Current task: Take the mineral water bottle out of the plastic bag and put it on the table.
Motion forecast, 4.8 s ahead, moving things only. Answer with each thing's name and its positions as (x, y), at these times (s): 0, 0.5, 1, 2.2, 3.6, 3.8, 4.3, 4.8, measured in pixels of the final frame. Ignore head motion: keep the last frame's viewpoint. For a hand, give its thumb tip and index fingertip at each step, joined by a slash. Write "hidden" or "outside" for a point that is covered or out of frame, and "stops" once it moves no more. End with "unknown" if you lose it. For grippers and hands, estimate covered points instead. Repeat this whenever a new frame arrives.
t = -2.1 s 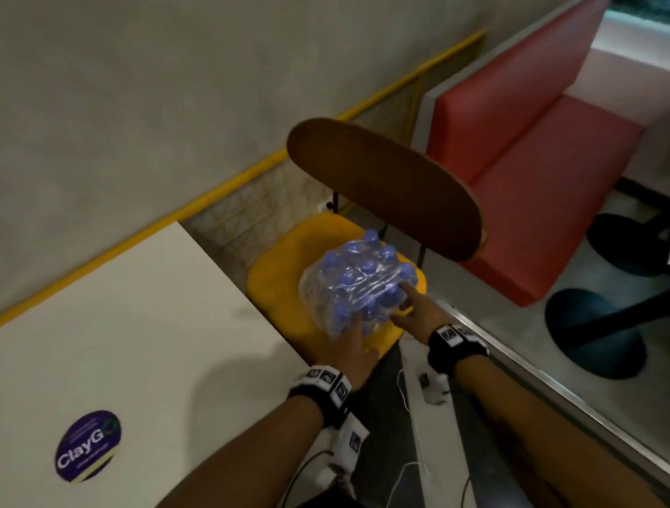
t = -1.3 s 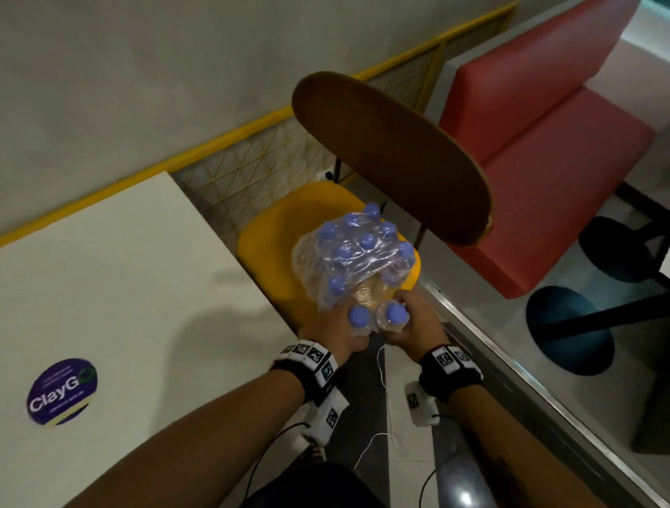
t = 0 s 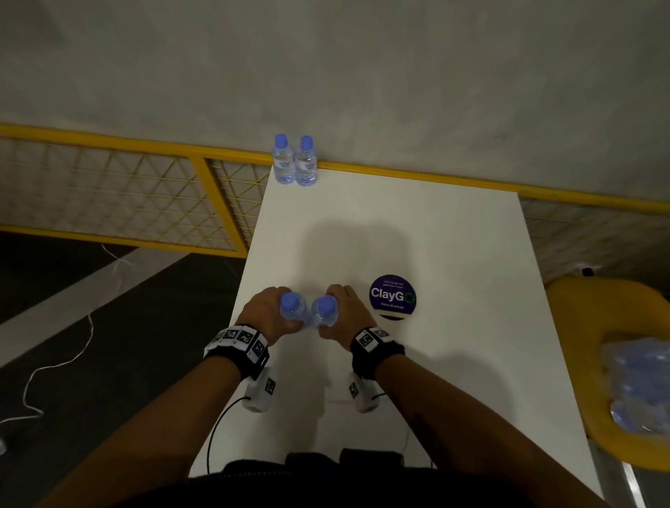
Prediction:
small water bottle with blue cap: hidden hidden hidden outside (295, 356) (288, 346) (287, 337) (286, 336)
small water bottle with blue cap: hidden hidden hidden outside (337, 357) (323, 348) (318, 342) (319, 342)
left hand: (305, 321)/(295, 310) (318, 322)/(292, 272) (541, 416)/(531, 411) outside/(663, 396) (317, 367)/(297, 357) (308, 361)/(292, 351) (303, 353)/(292, 344) (334, 412)/(325, 401)
right hand: (318, 332)/(326, 306) (339, 338)/(355, 300) (555, 421)/(563, 408) outside (327, 376)/(333, 367) (316, 365)/(321, 359) (308, 358)/(314, 351) (391, 392)/(392, 378)

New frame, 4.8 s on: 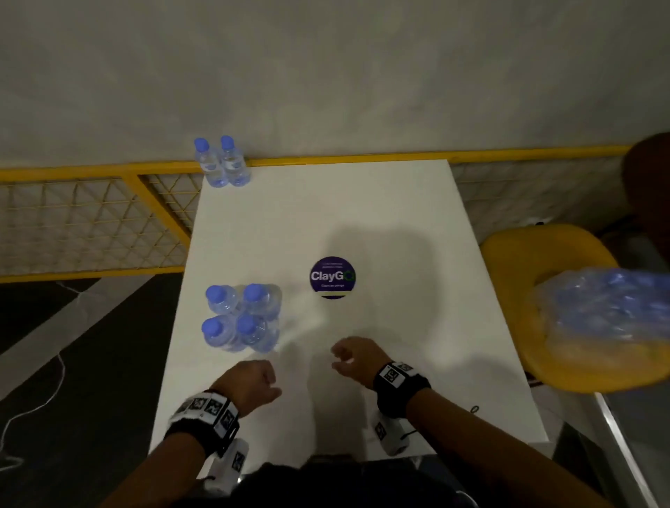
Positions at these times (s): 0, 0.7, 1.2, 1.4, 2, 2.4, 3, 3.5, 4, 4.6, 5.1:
small water bottle with blue cap: hidden hidden (573, 310) (574, 333) (462, 340) (316, 297) (298, 298) (299, 296) (283, 299) stops
small water bottle with blue cap: hidden hidden (629, 323) (640, 345) (536, 374) (361, 336) (301, 329) (292, 327) hidden hidden hidden
small water bottle with blue cap: hidden hidden hidden (603, 286) (603, 286) (603, 286) (603, 286) (603, 286) (603, 286) (603, 286) (589, 289)
left hand: (279, 394)/(270, 385) (628, 397)/(615, 355) (616, 333)/(613, 299) (621, 342)/(614, 322) (510, 364)/(495, 335) (331, 315)/(323, 296) (284, 313)/(286, 298) (280, 306)/(288, 292) (377, 305)/(385, 292) (637, 373)/(614, 343) (594, 334)/(580, 310)
right hand: (333, 366)/(336, 353) (629, 369)/(643, 356) (623, 330)/(628, 322) (637, 343)/(654, 326) (540, 391)/(554, 367) (356, 359)/(365, 330) (288, 347)/(294, 319) (275, 342)/(291, 316) (414, 335)/(428, 333) (649, 337)/(664, 336) (643, 319)/(657, 314)

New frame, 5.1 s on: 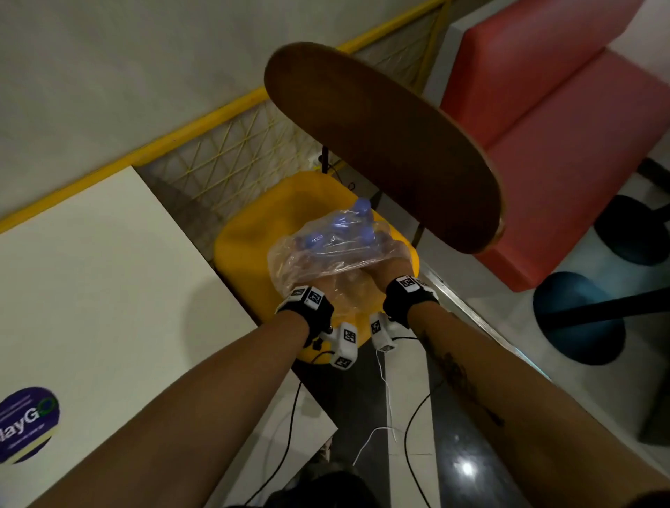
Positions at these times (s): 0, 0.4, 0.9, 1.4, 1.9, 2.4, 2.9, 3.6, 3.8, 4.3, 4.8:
small water bottle with blue cap: (315, 247) (347, 284) (227, 388) outside outside outside hidden hidden hidden hidden hidden
small water bottle with blue cap: (368, 241) (374, 280) (293, 396) outside outside outside hidden hidden hidden hidden hidden
small water bottle with blue cap: (342, 227) (342, 227) (342, 227) (342, 227) (342, 227) (342, 227) (342, 227) (342, 227) (342, 227) (337, 234) (325, 251)
left hand: (333, 293)/(320, 271) (348, 298)/(338, 289) (240, 416)/(220, 387) outside outside outside outside (356, 333)/(339, 298) (352, 289)/(351, 298) (364, 255)/(344, 272) (355, 269)/(334, 274)
right hand: (359, 256)/(367, 244) (361, 303)/(365, 275) (290, 417)/(299, 379) outside outside outside outside/(72, 488) (354, 287)/(363, 284) (357, 273)/(369, 260) (358, 258)/(363, 260) (357, 274)/(367, 264)

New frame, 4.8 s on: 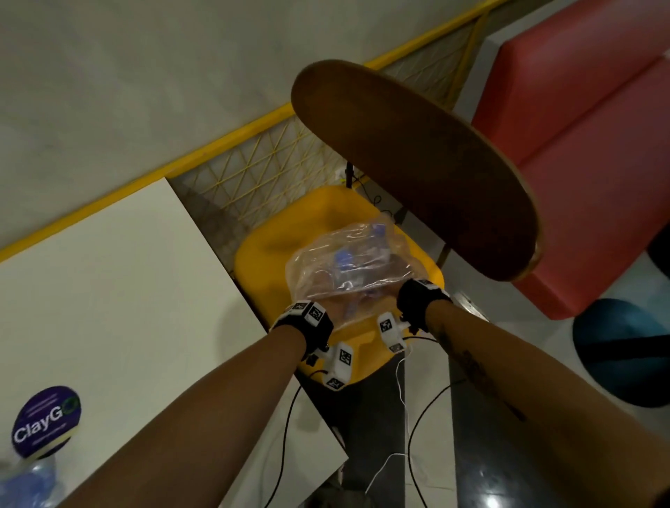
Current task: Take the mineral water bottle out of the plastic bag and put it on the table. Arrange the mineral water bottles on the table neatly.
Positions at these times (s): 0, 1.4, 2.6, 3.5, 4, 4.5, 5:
small water bottle with blue cap: (344, 268) (12, 476) (13, 484) hidden hidden (20, 480) (20, 480)
small water bottle with blue cap: (378, 243) outside outside outside outside stops
left hand: (373, 290)/(352, 293) outside outside outside outside outside outside
right hand: (377, 294)/(388, 283) outside/(77, 500) outside/(5, 493) outside outside outside outside

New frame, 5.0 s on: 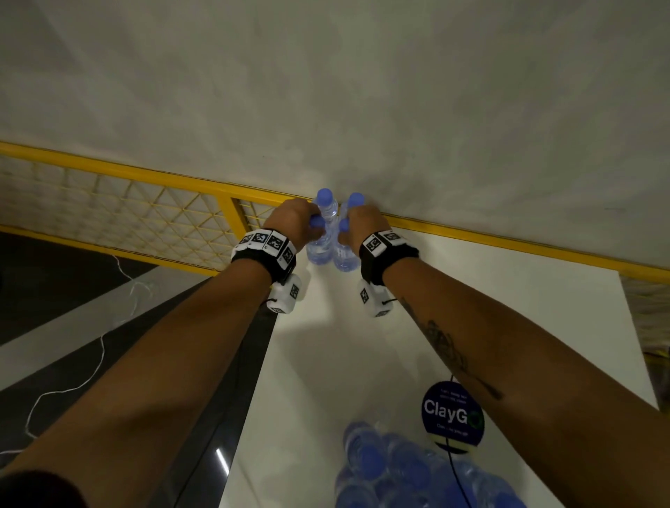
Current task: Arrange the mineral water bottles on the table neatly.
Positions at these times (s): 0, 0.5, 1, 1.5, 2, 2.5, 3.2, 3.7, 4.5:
small water bottle with blue cap: (364, 450) (364, 450) (364, 450) (366, 462) (369, 463) (394, 299) (381, 214) stops
small water bottle with blue cap: (355, 492) (355, 492) (355, 492) (355, 492) outside (399, 354) (384, 246) (373, 249) (374, 249)
left hand: (319, 229)/(318, 226) (318, 229)/(316, 225) (339, 285)/(340, 264) (367, 457)/(378, 459) (365, 485)/(377, 464) (404, 293)/(400, 280) (388, 210)/(385, 199) (383, 214)/(381, 210) (411, 324)/(422, 307)
right hand: (349, 208)/(341, 218) (350, 206)/(341, 220) (349, 318)/(357, 294) outside outside (406, 365)/(415, 354) (387, 240)/(391, 236) (376, 237)/(373, 218) (416, 349)/(426, 343)

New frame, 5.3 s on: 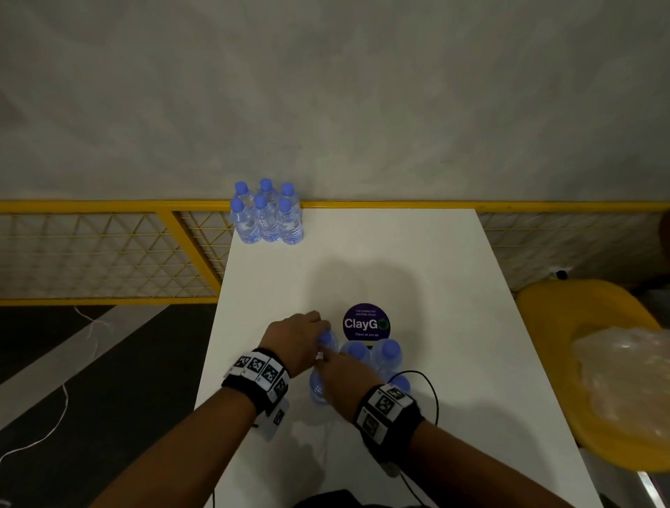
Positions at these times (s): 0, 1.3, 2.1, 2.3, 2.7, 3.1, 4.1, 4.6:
small water bottle with blue cap: (327, 341) (311, 198) (311, 194) (311, 194) (311, 194) (311, 194) hidden hidden
small water bottle with blue cap: (321, 381) (313, 221) stops
small water bottle with blue cap: (355, 354) (355, 354) (355, 354) (355, 354) (360, 348) (359, 354) (338, 205) (333, 202)
small water bottle with blue cap: (359, 394) (359, 394) (359, 394) (359, 394) (359, 394) (352, 390) (340, 235) (334, 228)
left hand: (322, 349)/(326, 331) (307, 195)/(309, 191) (318, 204)/(322, 192) (330, 244)/(343, 244) (363, 349)/(370, 341) (353, 360)/(359, 351) (334, 196)/(335, 193) (330, 197)/(334, 194)
right hand: (324, 376)/(321, 366) (313, 209)/(311, 205) (316, 226)/(319, 217) (333, 267)/(337, 258) (360, 384)/(353, 370) (353, 381)/(352, 383) (340, 220)/(342, 215) (333, 208)/(332, 202)

